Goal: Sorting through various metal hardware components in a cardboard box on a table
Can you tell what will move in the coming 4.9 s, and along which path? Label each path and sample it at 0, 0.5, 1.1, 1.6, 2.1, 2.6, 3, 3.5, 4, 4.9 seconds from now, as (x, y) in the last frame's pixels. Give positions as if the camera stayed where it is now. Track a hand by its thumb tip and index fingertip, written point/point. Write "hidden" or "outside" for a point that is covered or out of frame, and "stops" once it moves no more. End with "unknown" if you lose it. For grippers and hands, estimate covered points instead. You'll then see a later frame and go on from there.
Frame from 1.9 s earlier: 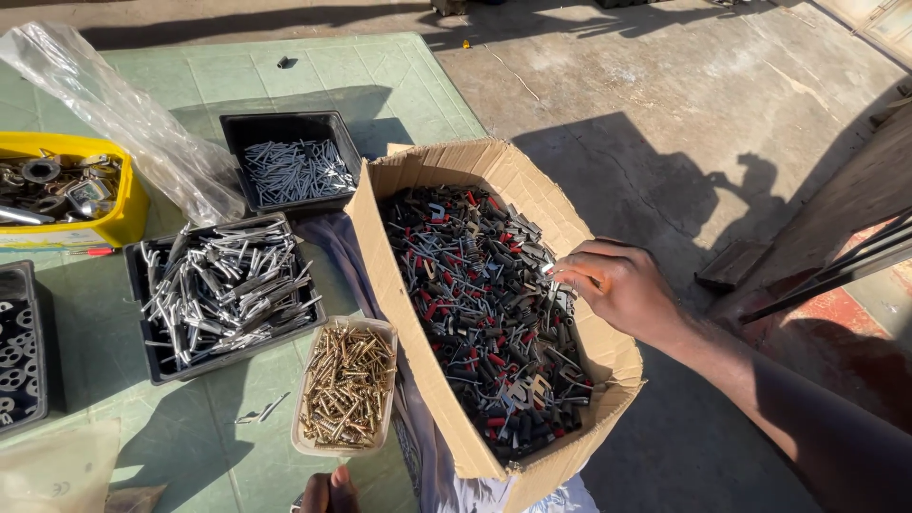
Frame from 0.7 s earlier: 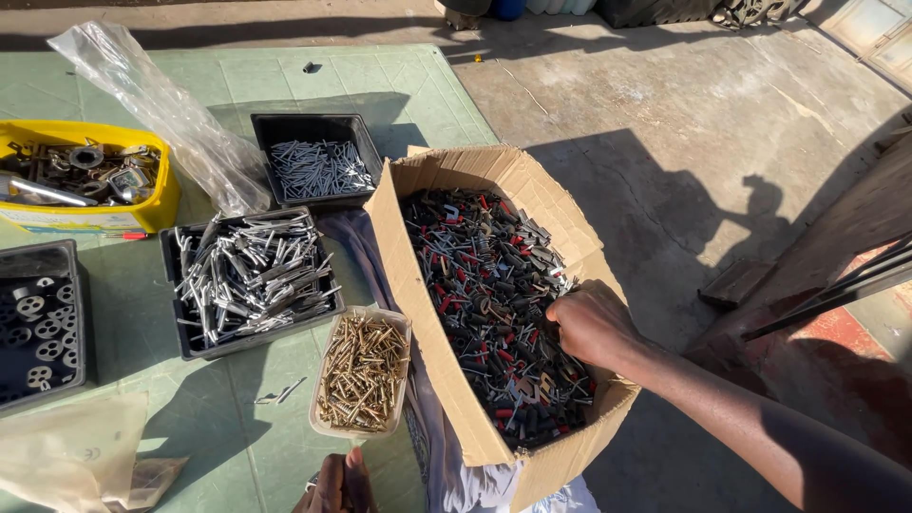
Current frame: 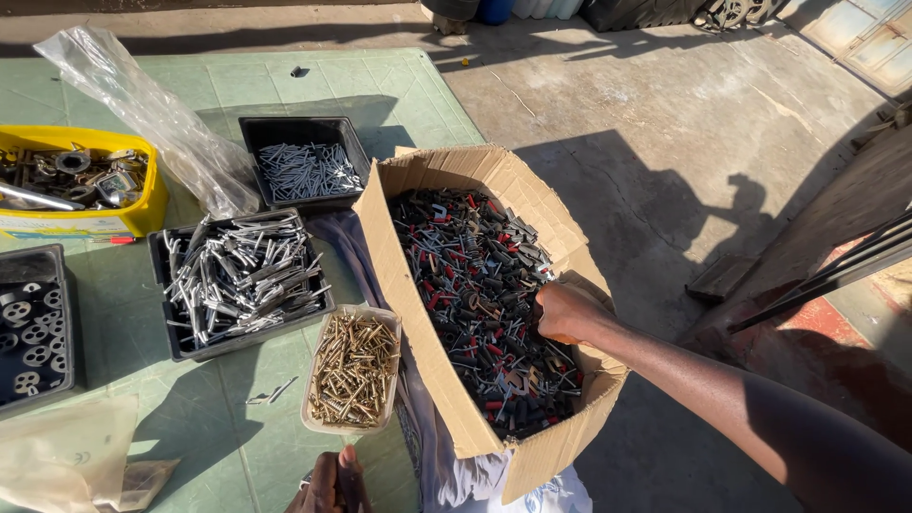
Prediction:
silver metal pin with ring head: hidden hidden hidden (480, 271) (508, 278) (532, 284) (523, 286) (511, 290) (543, 289) hidden
left hand: (343, 451)/(352, 485) (344, 458)/(358, 483) (446, 310)/(483, 317) (419, 340)/(447, 378) (530, 399)/(517, 404) (551, 402)/(528, 429) (551, 405)/(526, 435) (551, 403)/(526, 434) (546, 401)/(521, 432) (541, 410)/(520, 420)
right hand: (549, 322)/(544, 318) (542, 338)/(539, 331) (500, 284)/(497, 284) (495, 276)/(496, 279) (561, 280)/(567, 278) (546, 273)/(554, 295) (537, 293)/(542, 310) (532, 281)/(522, 281) (551, 283)/(555, 305) (561, 291)/(578, 300)

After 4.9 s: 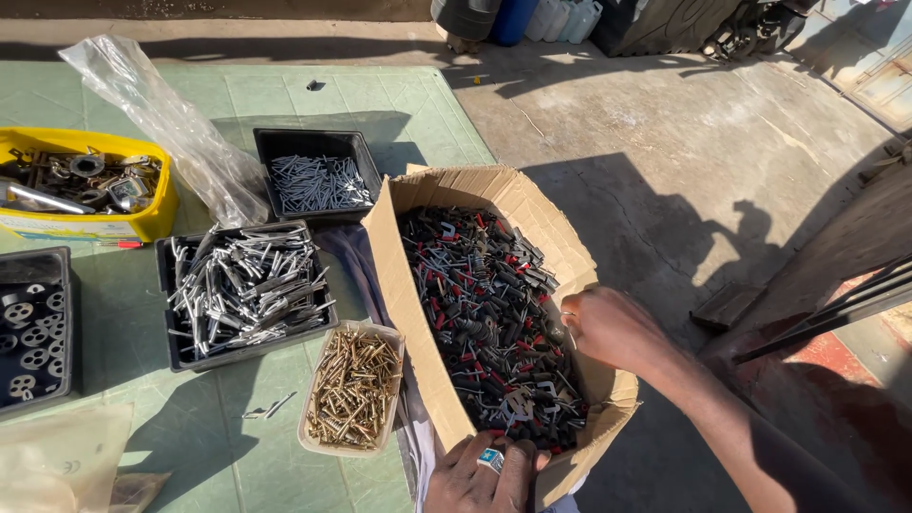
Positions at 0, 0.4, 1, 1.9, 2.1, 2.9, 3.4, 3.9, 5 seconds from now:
silver metal pin with ring head: hidden hidden (506, 351) (503, 431) (501, 431) (444, 424) (421, 426) hidden (502, 479)
left hand: (545, 447)/(523, 456) (547, 450)/(521, 454) (470, 423)/(479, 388) (469, 429)/(489, 434) (466, 428)/(486, 436) (410, 422)/(441, 440) (398, 439)/(426, 449) unknown
right hand: (567, 318)/(584, 327) (568, 322)/(574, 330) (530, 345)/(508, 351) (576, 340)/(556, 329) (568, 333)/(563, 328) (559, 325)/(583, 336) (512, 495)/(491, 446) (527, 488)/(511, 484) (557, 286)/(553, 284)

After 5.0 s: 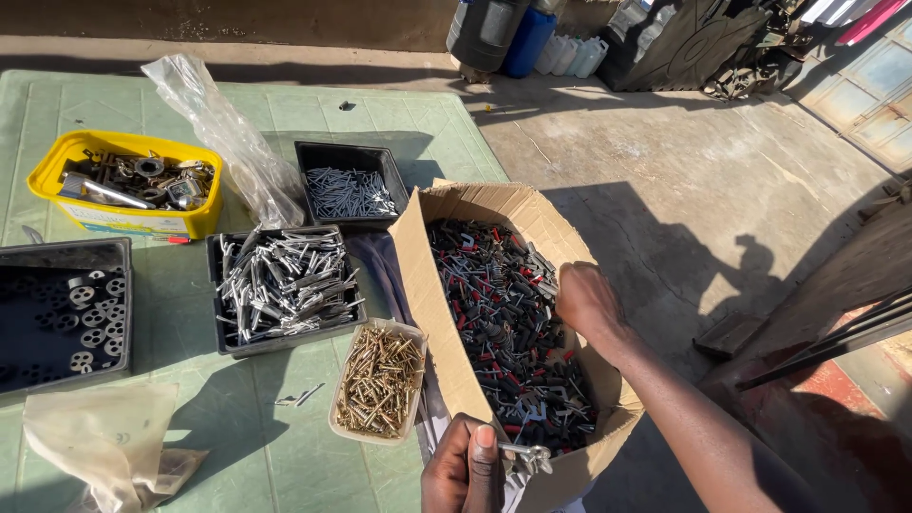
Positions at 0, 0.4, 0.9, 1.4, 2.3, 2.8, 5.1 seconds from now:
silver metal pin with ring head: (527, 455) (480, 421) (546, 434) (589, 428) hidden hidden hidden
left hand: (489, 427)/(499, 465) (447, 425)/(475, 439) (555, 454)/(555, 497) (499, 420)/(498, 442) (501, 423)/(478, 442) (496, 428)/(474, 448) (484, 419)/(474, 441)
right hand: (571, 296)/(567, 295) (558, 455)/(550, 439) (571, 472)/(544, 447) (608, 418)/(581, 409) (548, 411)/(590, 412) (549, 424)/(595, 410) (577, 406)/(601, 403)

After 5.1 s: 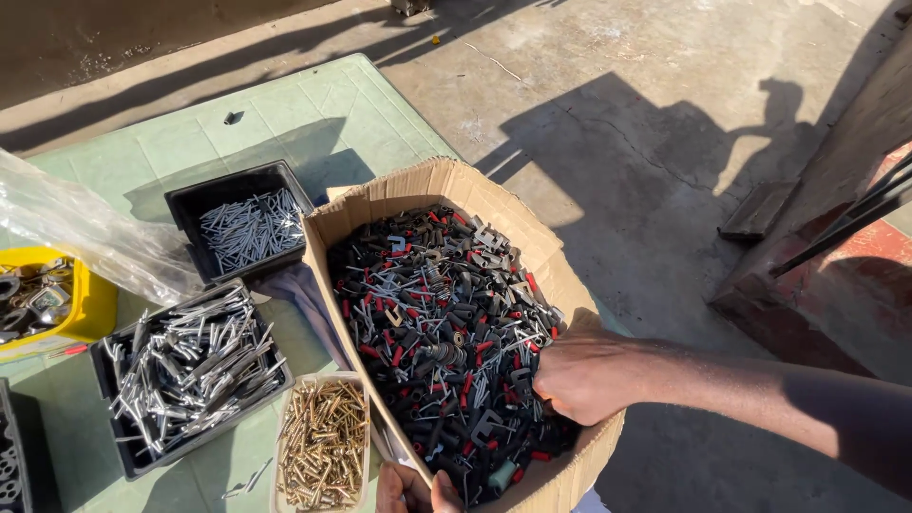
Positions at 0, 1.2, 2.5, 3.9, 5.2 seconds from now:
left hand: (437, 467)/(430, 496) (451, 472)/(429, 505) (449, 469)/(427, 506) (454, 466)/(432, 500) (384, 450)/(417, 458)
right hand: (559, 398)/(582, 396) (545, 376)/(549, 381) (452, 281)/(456, 279) (508, 316)/(537, 324) (513, 340)/(513, 343)

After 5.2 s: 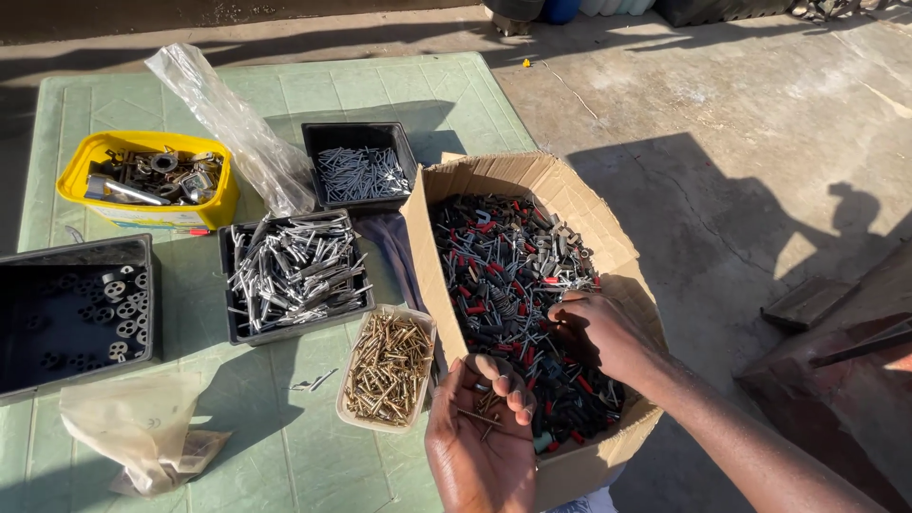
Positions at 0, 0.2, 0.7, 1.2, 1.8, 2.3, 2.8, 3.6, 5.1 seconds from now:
handful of brass screws: (482, 413) (483, 412) (475, 416) (405, 416) (401, 413) (413, 415) (453, 416) (451, 400) (433, 422)
left hand: (459, 365)/(487, 377) (458, 366)/(480, 378) (456, 370)/(476, 383) (385, 378)/(404, 374) (381, 376)/(401, 374) (394, 377)/(421, 378) (422, 370)/(456, 381) (415, 361)/(472, 345) (409, 371)/(439, 399)
right hand: (562, 328)/(563, 330) (564, 333)/(552, 310) (575, 329)/(583, 315) (570, 334)/(567, 343) (568, 340)/(573, 347) (564, 323)/(571, 331) (576, 337)/(560, 323) (552, 341)/(556, 328) (572, 336)/(584, 345)

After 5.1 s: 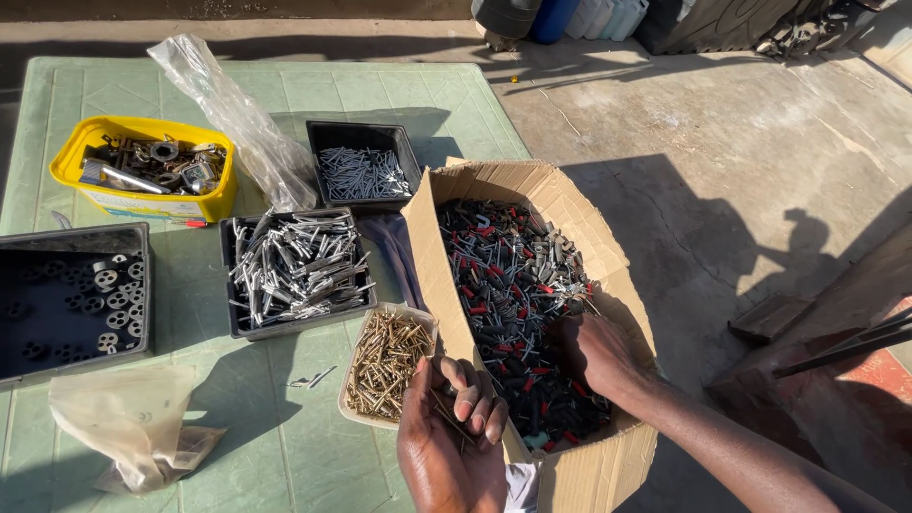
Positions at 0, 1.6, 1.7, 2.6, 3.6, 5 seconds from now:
right hand: (567, 339)/(579, 348) (552, 347)/(571, 343) (545, 342)/(567, 337) (548, 322)/(526, 295) (522, 293)/(535, 298) (570, 345)/(537, 310)

